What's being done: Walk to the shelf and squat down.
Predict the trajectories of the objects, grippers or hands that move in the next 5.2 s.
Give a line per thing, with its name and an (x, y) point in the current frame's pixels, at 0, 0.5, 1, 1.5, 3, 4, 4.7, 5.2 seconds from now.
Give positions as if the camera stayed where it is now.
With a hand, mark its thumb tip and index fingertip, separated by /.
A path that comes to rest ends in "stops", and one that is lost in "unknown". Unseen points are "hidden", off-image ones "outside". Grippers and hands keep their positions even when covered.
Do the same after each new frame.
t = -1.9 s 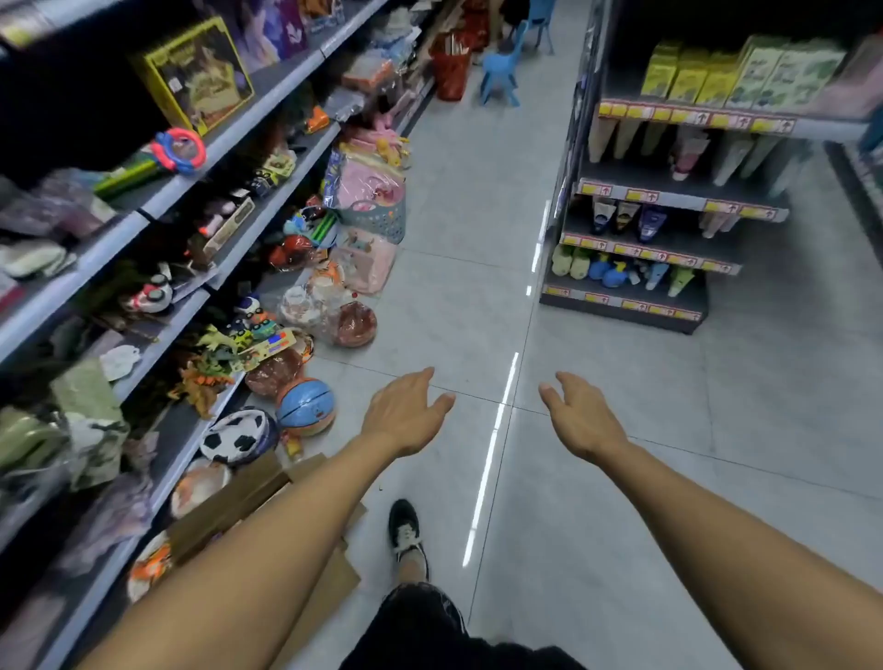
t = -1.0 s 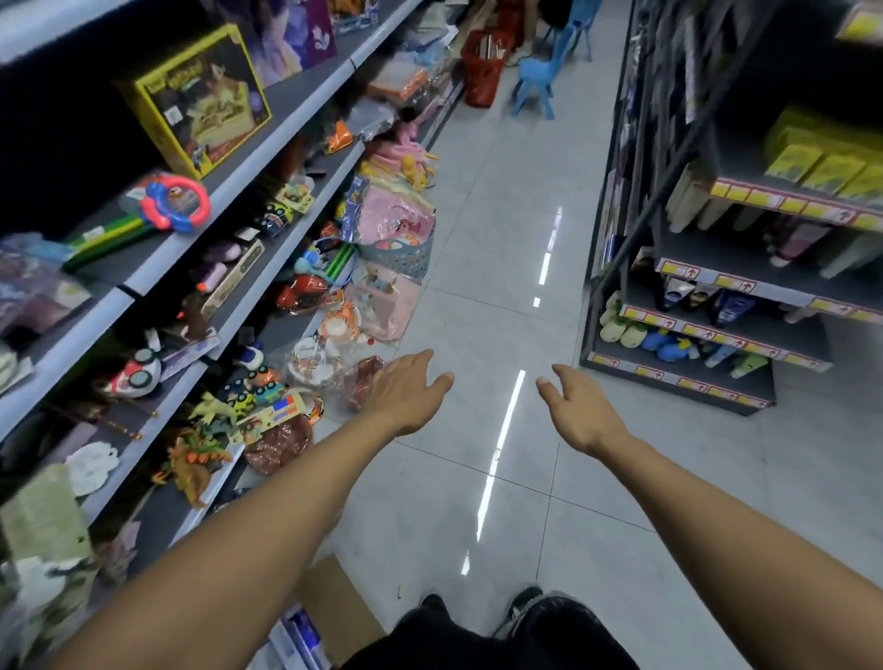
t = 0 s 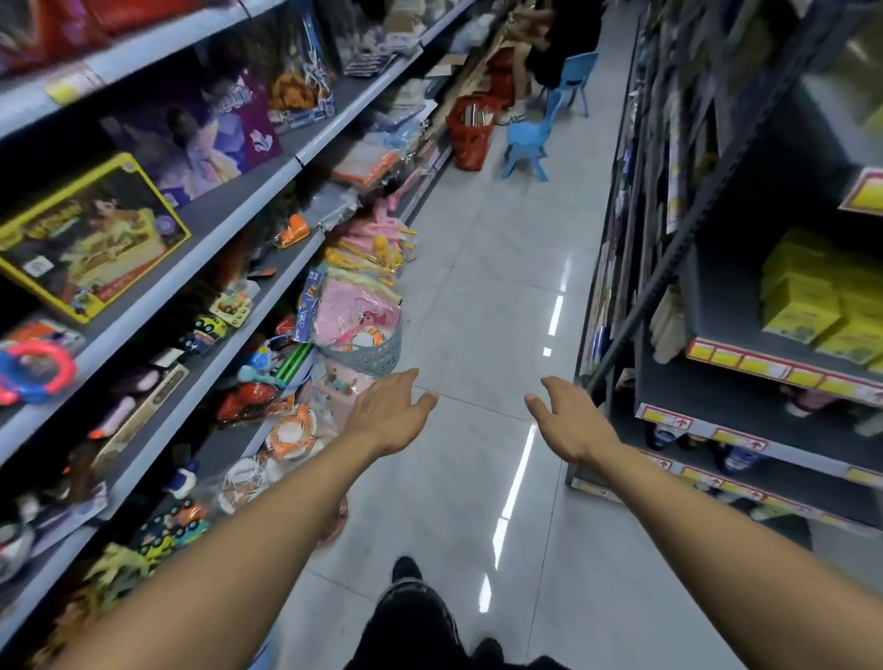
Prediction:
left hand: (432, 391)/(415, 366) (420, 263)/(408, 262) (417, 194)/(408, 194) (458, 133)/(446, 136) (496, 54)/(490, 62) (533, 21)/(524, 29) (513, 11)/(508, 23) (497, 10)/(493, 21)
right hand: (531, 394)/(547, 378) (501, 274)/(518, 271) (486, 211)/(502, 213) (517, 150)/(526, 155) (537, 66)/(545, 73) (563, 36)/(568, 44) (537, 18)/(540, 26) (520, 14)/(521, 21)

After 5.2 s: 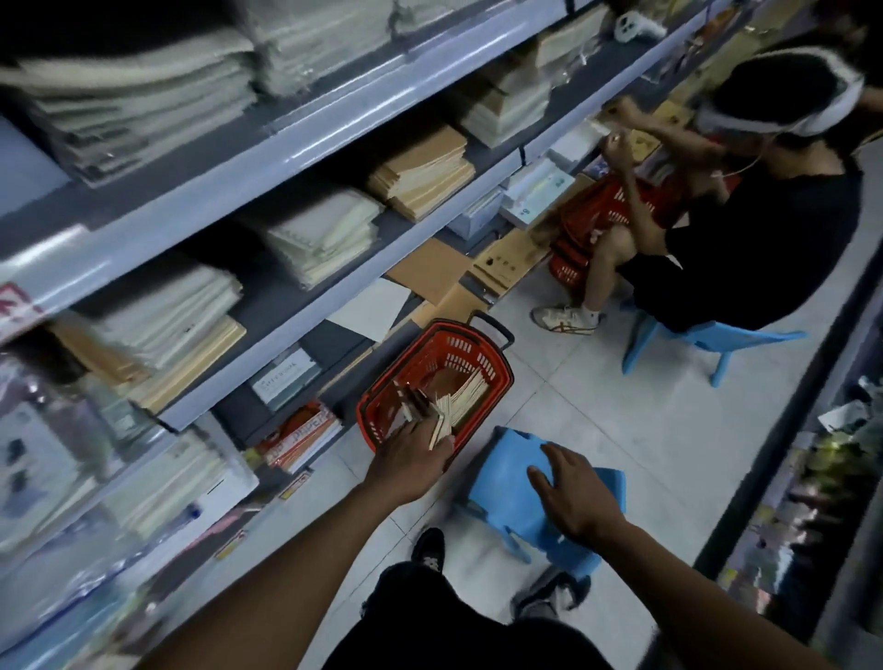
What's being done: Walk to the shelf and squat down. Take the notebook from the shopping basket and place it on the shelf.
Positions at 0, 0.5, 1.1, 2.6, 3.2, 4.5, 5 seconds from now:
brown notebook with white band: hidden hidden hidden (398, 435) (399, 433) (385, 400) (350, 394)
left hand: (450, 435)/(442, 422) (492, 434)/(468, 424) (420, 425)/(410, 419) (385, 417)/(383, 419) (393, 410)/(397, 410) (380, 434)/(365, 421) (349, 426)/(334, 418)
right hand: (533, 464)/(547, 443) (566, 429)/(561, 403) (490, 423)/(488, 399) (397, 407)/(405, 403) (404, 414)/(405, 417) (415, 393)/(409, 391) (381, 392)/(373, 383)

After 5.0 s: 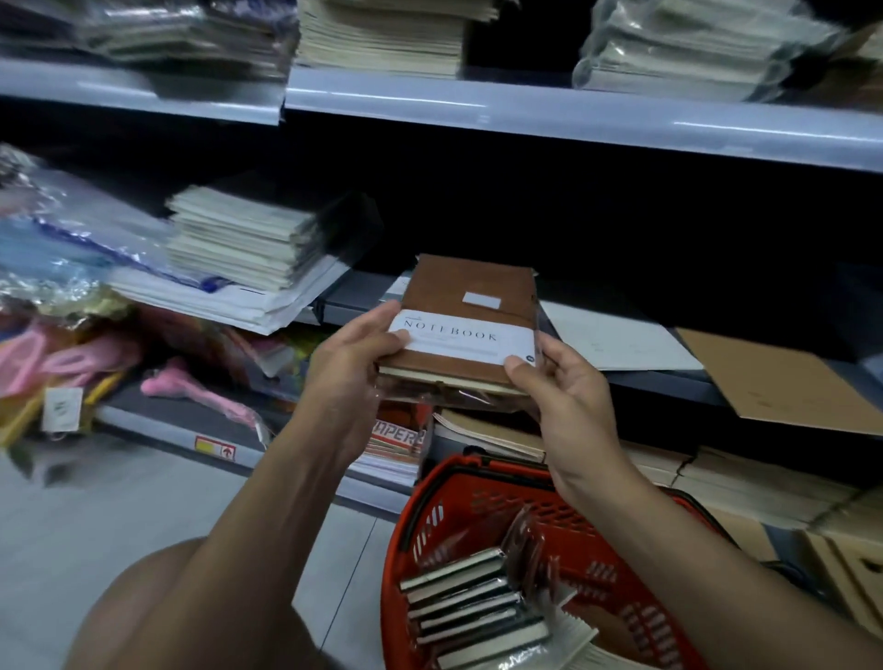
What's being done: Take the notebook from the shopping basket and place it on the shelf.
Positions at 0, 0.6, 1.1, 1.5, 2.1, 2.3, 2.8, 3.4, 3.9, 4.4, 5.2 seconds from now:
brown notebook with white band: (465, 325) (437, 272) (441, 284) (436, 284) (432, 285) (433, 285) (440, 291) stops
black notebook with narrow picture label: hidden hidden hidden hidden hidden hidden hidden (461, 559) (447, 566) (477, 545) (526, 507)
left hand: (407, 342)/(408, 312) (403, 274)/(397, 261) (407, 280)/(408, 271) (402, 273)/(395, 264) (394, 268)/(403, 279) (385, 261)/(394, 272) (427, 310)/(423, 298) (463, 475)/(462, 486) (486, 524)/(492, 546) (484, 502)/(484, 516) (464, 495)/(479, 487)
right hand: (507, 367)/(514, 333) (467, 275)/(476, 266) (467, 287)/(473, 300) (467, 279)/(479, 291) (480, 271)/(469, 302) (489, 280)/(476, 301) (509, 347)/(503, 340) (527, 509)/(527, 489) (470, 545)/(480, 520) (488, 548)/(509, 515) (568, 550)/(569, 495)

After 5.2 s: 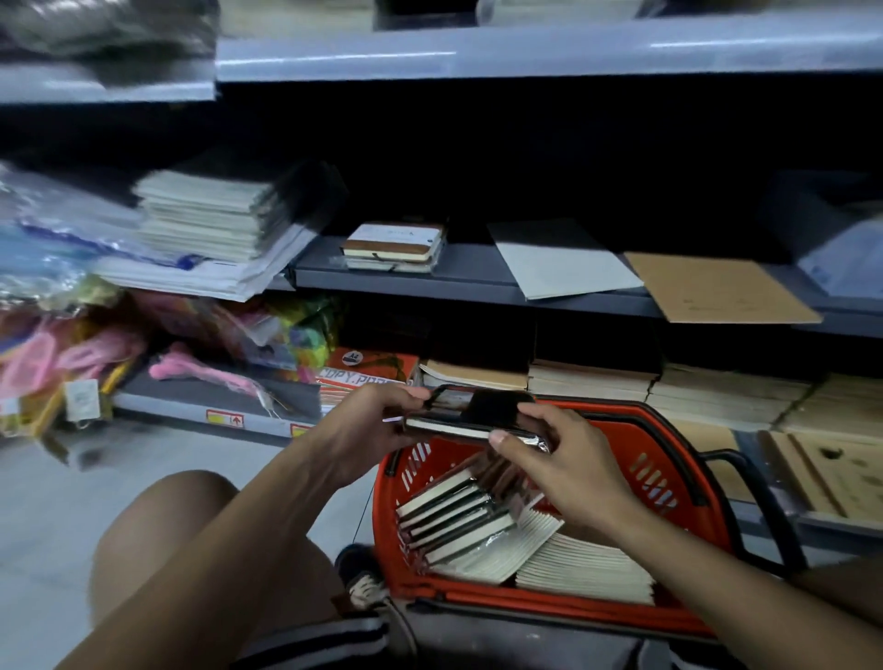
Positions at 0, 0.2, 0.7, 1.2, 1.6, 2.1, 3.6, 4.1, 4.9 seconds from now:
black notebook with narrow picture label: (469, 412) (468, 393) (450, 346) (426, 242) (419, 197) (397, 224) stops
left hand: (421, 410)/(433, 403) (402, 401)/(418, 380) (372, 364)/(385, 337) (357, 270)/(356, 238) (379, 220)/(359, 186) (368, 237)/(360, 217) (346, 257)/(327, 232) (375, 295)/(355, 257) (445, 423)/(448, 412)
right hand: (496, 435)/(515, 403) (489, 425)/(510, 384) (474, 397)/(500, 334) (440, 286)/(475, 231) (428, 227)/(461, 185) (408, 241)/(435, 208) (416, 275)/(456, 224) (458, 313)/(482, 272) (482, 416)/(495, 395)

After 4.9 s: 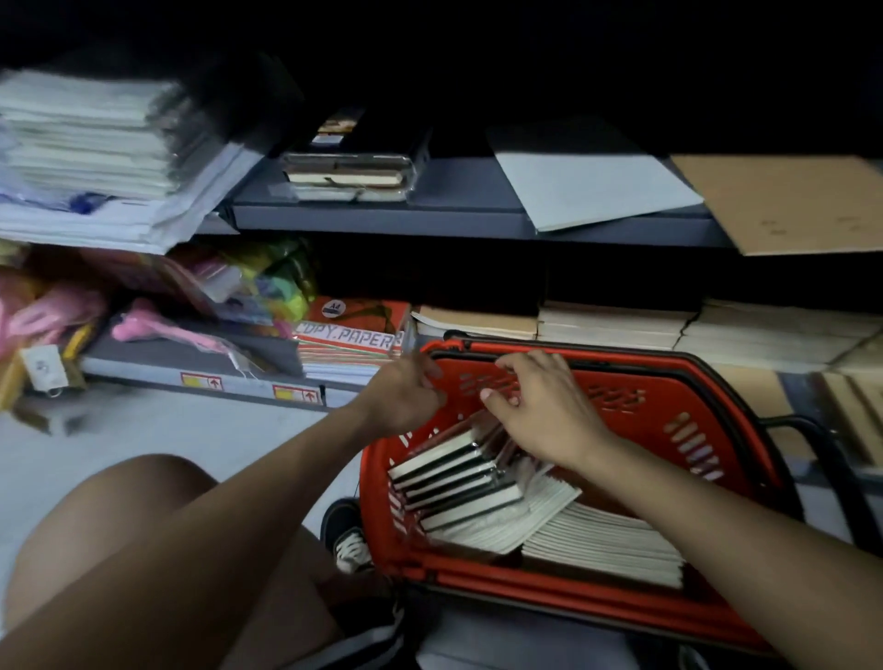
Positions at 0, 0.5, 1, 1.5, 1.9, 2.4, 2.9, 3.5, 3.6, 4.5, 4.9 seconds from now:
black A5 notebook with cream band: (439, 446) (434, 449) (446, 443) (459, 438) (468, 427) (463, 385) (421, 297) (366, 129) (360, 118) (336, 123) (334, 123)
left hand: (437, 394)/(440, 380) (468, 423)/(452, 432) (473, 407)/(450, 421) (435, 420)/(438, 420) (435, 427)/(439, 413) (408, 393)/(398, 372) (350, 324)/(324, 295) (285, 176)/(279, 123) (285, 159)/(272, 107) (295, 153)/(272, 132) (296, 148)/(263, 119)
right hand: (482, 386)/(498, 356) (438, 450)/(466, 436) (454, 439)/(477, 421) (475, 440)/(503, 424) (490, 442)/(521, 420) (480, 446)/(519, 396) (439, 396)/(482, 308) (377, 198)/(422, 146) (365, 169)/(408, 120) (342, 140)/(379, 105) (336, 139)/(375, 103)

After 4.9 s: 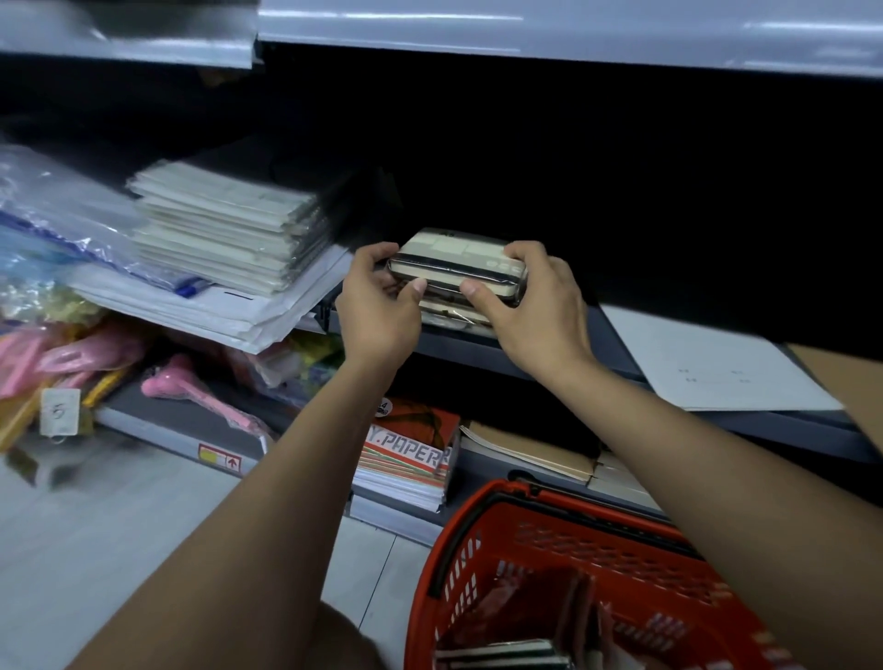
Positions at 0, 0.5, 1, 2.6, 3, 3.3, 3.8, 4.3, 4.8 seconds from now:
black notebook with narrow picture label: (501, 642) (501, 642) (501, 642) (501, 642) (499, 644) (522, 648) (521, 635) (515, 621) (562, 626)
left hand: (420, 278)/(395, 246) (425, 297)/(389, 248) (419, 329)/(393, 275) (511, 595)/(499, 601) (517, 601)/(505, 618) unknown
right hand: (468, 281)/(507, 251) (498, 295)/(523, 261) (510, 297)/(535, 271) (550, 612)/(563, 570) (517, 644)/(537, 587) (524, 650)/(542, 615) (548, 634)/(560, 604) (539, 642)/(556, 588) outside/(595, 580)

